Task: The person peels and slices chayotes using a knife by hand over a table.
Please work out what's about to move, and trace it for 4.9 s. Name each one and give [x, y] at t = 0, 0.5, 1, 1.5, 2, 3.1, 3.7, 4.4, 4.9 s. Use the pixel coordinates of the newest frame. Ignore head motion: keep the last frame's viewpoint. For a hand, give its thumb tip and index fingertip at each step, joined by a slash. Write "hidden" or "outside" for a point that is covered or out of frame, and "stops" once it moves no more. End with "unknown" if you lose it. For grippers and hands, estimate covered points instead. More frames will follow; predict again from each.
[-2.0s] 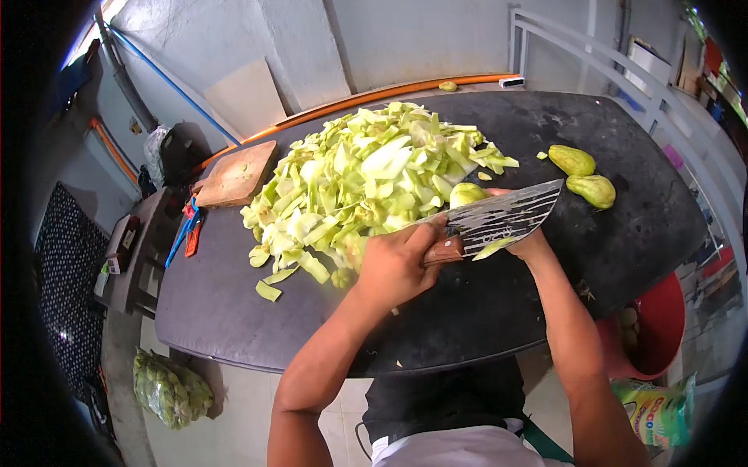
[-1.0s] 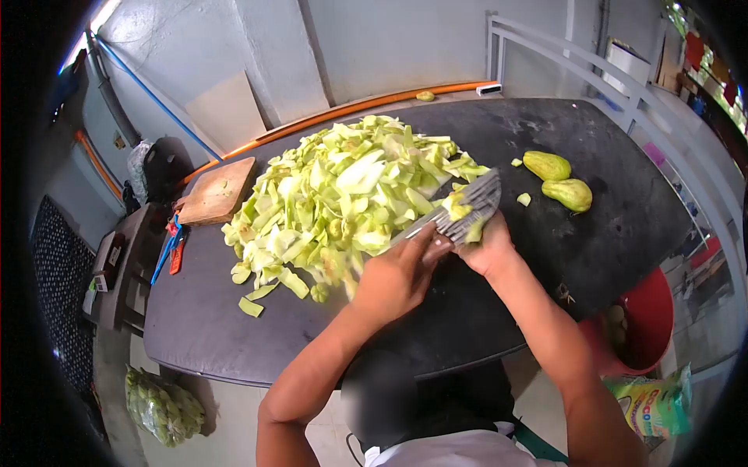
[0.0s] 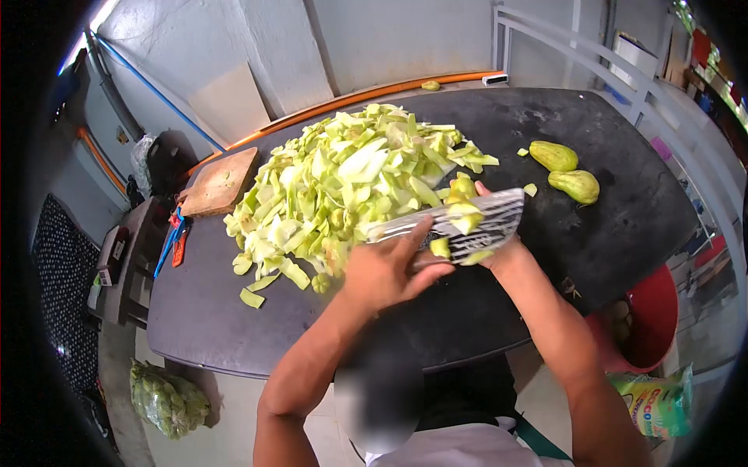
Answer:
cleaver with patterned blade and wooden handle: [463, 230] [472, 236] [475, 242] [428, 206] [480, 239] [450, 222] [481, 243] [475, 241] [417, 193]
chayote: [463, 195] [462, 200] [459, 201] [463, 227] [464, 201] [463, 211] [466, 202] [456, 201] [456, 212]
left hand: [442, 273]/[425, 218] [447, 281]/[434, 222] [445, 286]/[435, 229] [416, 242]/[398, 206] [456, 282]/[448, 223] [428, 261]/[414, 214] [458, 287]/[448, 227] [447, 281]/[437, 222] [403, 231]/[384, 206]
right hand: [479, 184]/[456, 181] [477, 178]/[448, 175] [473, 183]/[444, 182] [472, 183]/[442, 186] [482, 179]/[457, 178] [469, 185]/[445, 185] [480, 183]/[457, 189] [468, 183]/[443, 188] [471, 182]/[446, 185]

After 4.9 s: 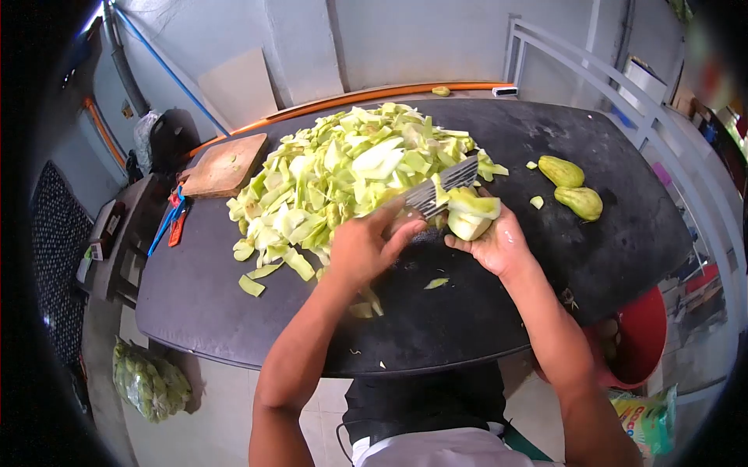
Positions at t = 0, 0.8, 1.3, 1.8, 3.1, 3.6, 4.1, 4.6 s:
cleaver with patterned blade and wooden handle: [435, 194] [499, 253] [487, 242] [448, 200] [471, 225] [416, 171] [498, 255] [479, 233]
chayote: [470, 216] [480, 207] [480, 202] [472, 220] [469, 203] [483, 212] [479, 208] [476, 201]
left hand: [418, 230]/[400, 204] [470, 293]/[473, 234] [458, 285]/[453, 225] [428, 239]/[411, 206] [446, 261]/[431, 215] [404, 203]/[387, 194] [466, 293]/[473, 239] [451, 274]/[451, 218]

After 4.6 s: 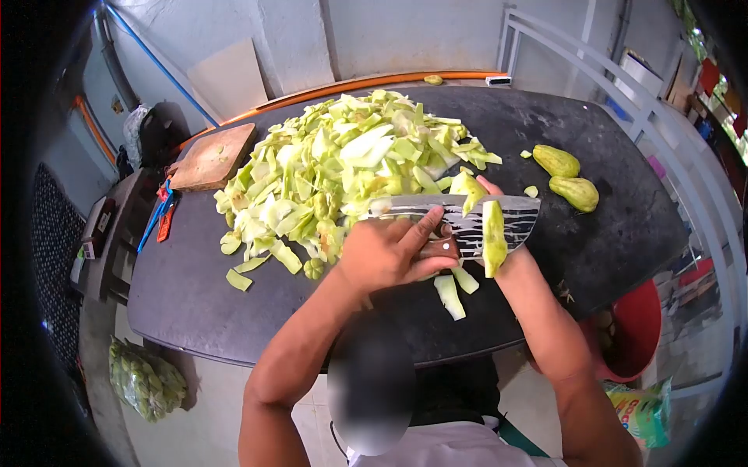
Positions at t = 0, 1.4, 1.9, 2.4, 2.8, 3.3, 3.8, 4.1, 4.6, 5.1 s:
cleaver with patterned blade and wooden handle: [472, 224] [491, 239] [470, 221] [426, 179] [482, 229] [461, 216] [449, 199] [432, 183] [493, 244] [467, 219]
chayote: [469, 190] [467, 195] [465, 186] [465, 200] [468, 192] [460, 185] [467, 227] [471, 208] [474, 200] [473, 189]
left hand: [443, 267]/[442, 208] [461, 280]/[462, 220] [441, 265]/[434, 209] [407, 219]/[389, 188] [452, 273]/[451, 214] [432, 259]/[428, 202] [427, 246]/[412, 197] [416, 229]/[394, 194] [460, 285]/[466, 226] [437, 263]/[433, 205]

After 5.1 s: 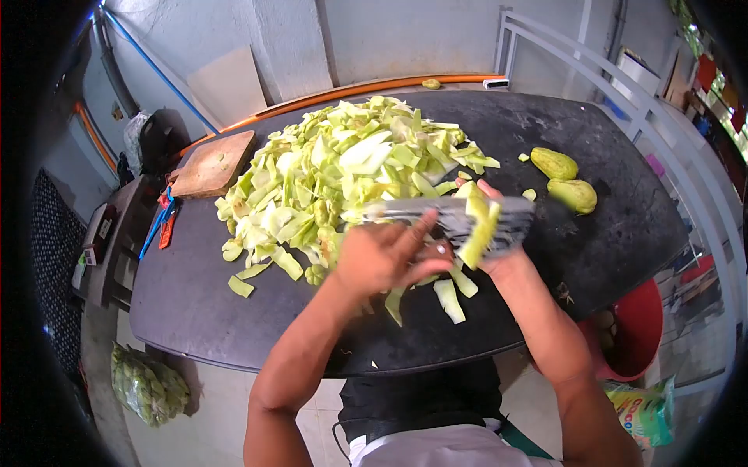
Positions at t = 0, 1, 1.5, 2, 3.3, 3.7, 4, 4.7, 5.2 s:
cleaver with patterned blade and wooden handle: [465, 224] [464, 220] [441, 198] [477, 232] [438, 197] [459, 218] [407, 178] [480, 236] [450, 205]
chayote: [471, 194] [466, 191] [452, 175] [459, 203] [455, 234] [452, 199] [447, 213] [453, 201] [446, 178]
left hand: [436, 267]/[431, 210] [434, 268]/[426, 205] [429, 246]/[408, 197] [453, 279]/[449, 216] [419, 247]/[402, 188] [438, 272]/[426, 201] [397, 225]/[379, 191] [454, 285]/[451, 218] [427, 261]/[411, 192]
right hand: [487, 186]/[463, 180] [483, 184]/[453, 180] [471, 174]/[444, 170] [476, 185]/[457, 184] [472, 183]/[444, 177] [456, 205]/[440, 196] [460, 182]/[433, 184] [466, 177]/[438, 183] [462, 184]/[442, 169]

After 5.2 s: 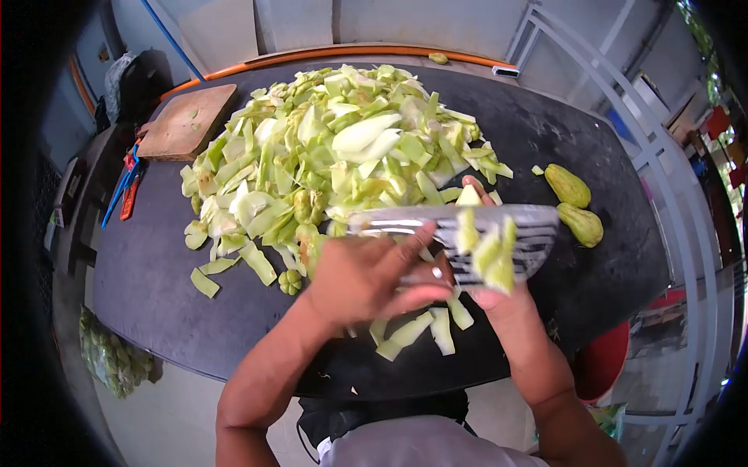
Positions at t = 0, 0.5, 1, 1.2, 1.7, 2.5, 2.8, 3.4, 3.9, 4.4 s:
cleaver with patterned blade and wooden handle: [473, 243] [424, 203] [490, 270] [482, 257] [421, 159] [510, 244] [511, 243] [497, 224] [468, 223] [471, 231]
chayote: [470, 201] [468, 245] [473, 216] [476, 211] [501, 217] [509, 226] [511, 226] [510, 226] [499, 238] [492, 243]
left hand: [431, 299]/[430, 220] [409, 254]/[385, 198] [446, 319]/[457, 249] [444, 305]/[452, 237] [397, 217]/[395, 203] [471, 308]/[459, 275] [469, 307]/[458, 276] [464, 284]/[448, 275] [455, 284]/[450, 290] [459, 289]/[453, 298]
right hand: [491, 218]/[464, 185] [489, 205]/[460, 188] [503, 200]/[472, 191] [508, 199]/[476, 190] [533, 185]/[499, 181] [556, 195]/[525, 186] [559, 196]/[524, 184] [552, 194]/[512, 177] [497, 194]/[492, 189] [492, 193]/[477, 186]

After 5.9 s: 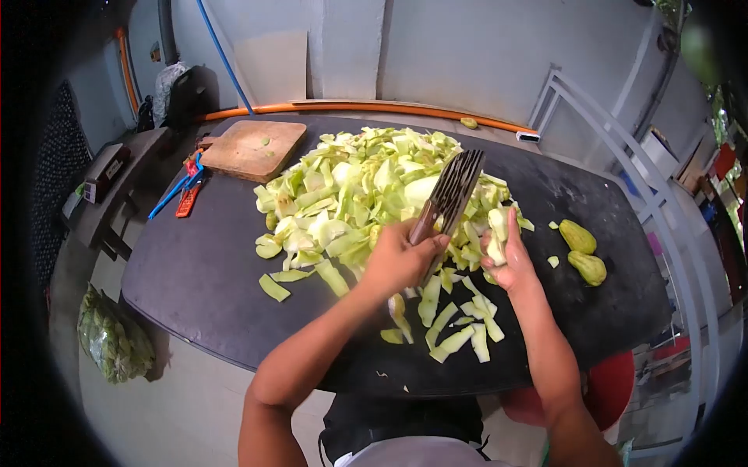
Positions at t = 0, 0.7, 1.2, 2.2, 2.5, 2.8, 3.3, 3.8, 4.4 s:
cleaver with patterned blade and wooden handle: [449, 201] [476, 242] [483, 253] [474, 239] [476, 243] [487, 249] [469, 218] [480, 239] [481, 241]
chayote: [498, 236] [512, 252] [509, 261] [509, 253] [509, 255] [504, 262] [512, 250] stops
left hand: [445, 240]/[438, 248] [464, 275]/[459, 288] [475, 283]/[465, 298] [458, 262]/[455, 282] [460, 265]/[459, 286] [473, 272]/[467, 294] [454, 261]/[440, 259] [467, 259]/[456, 284] [465, 259]/[455, 284]
right hand: [509, 211]/[488, 218] [534, 215]/[508, 214] [521, 218]/[495, 218] [546, 215]/[502, 213] [543, 215]/[503, 212] [517, 222]/[486, 218] [535, 217]/[506, 224] [544, 217]/[504, 214] [545, 214]/[507, 206]

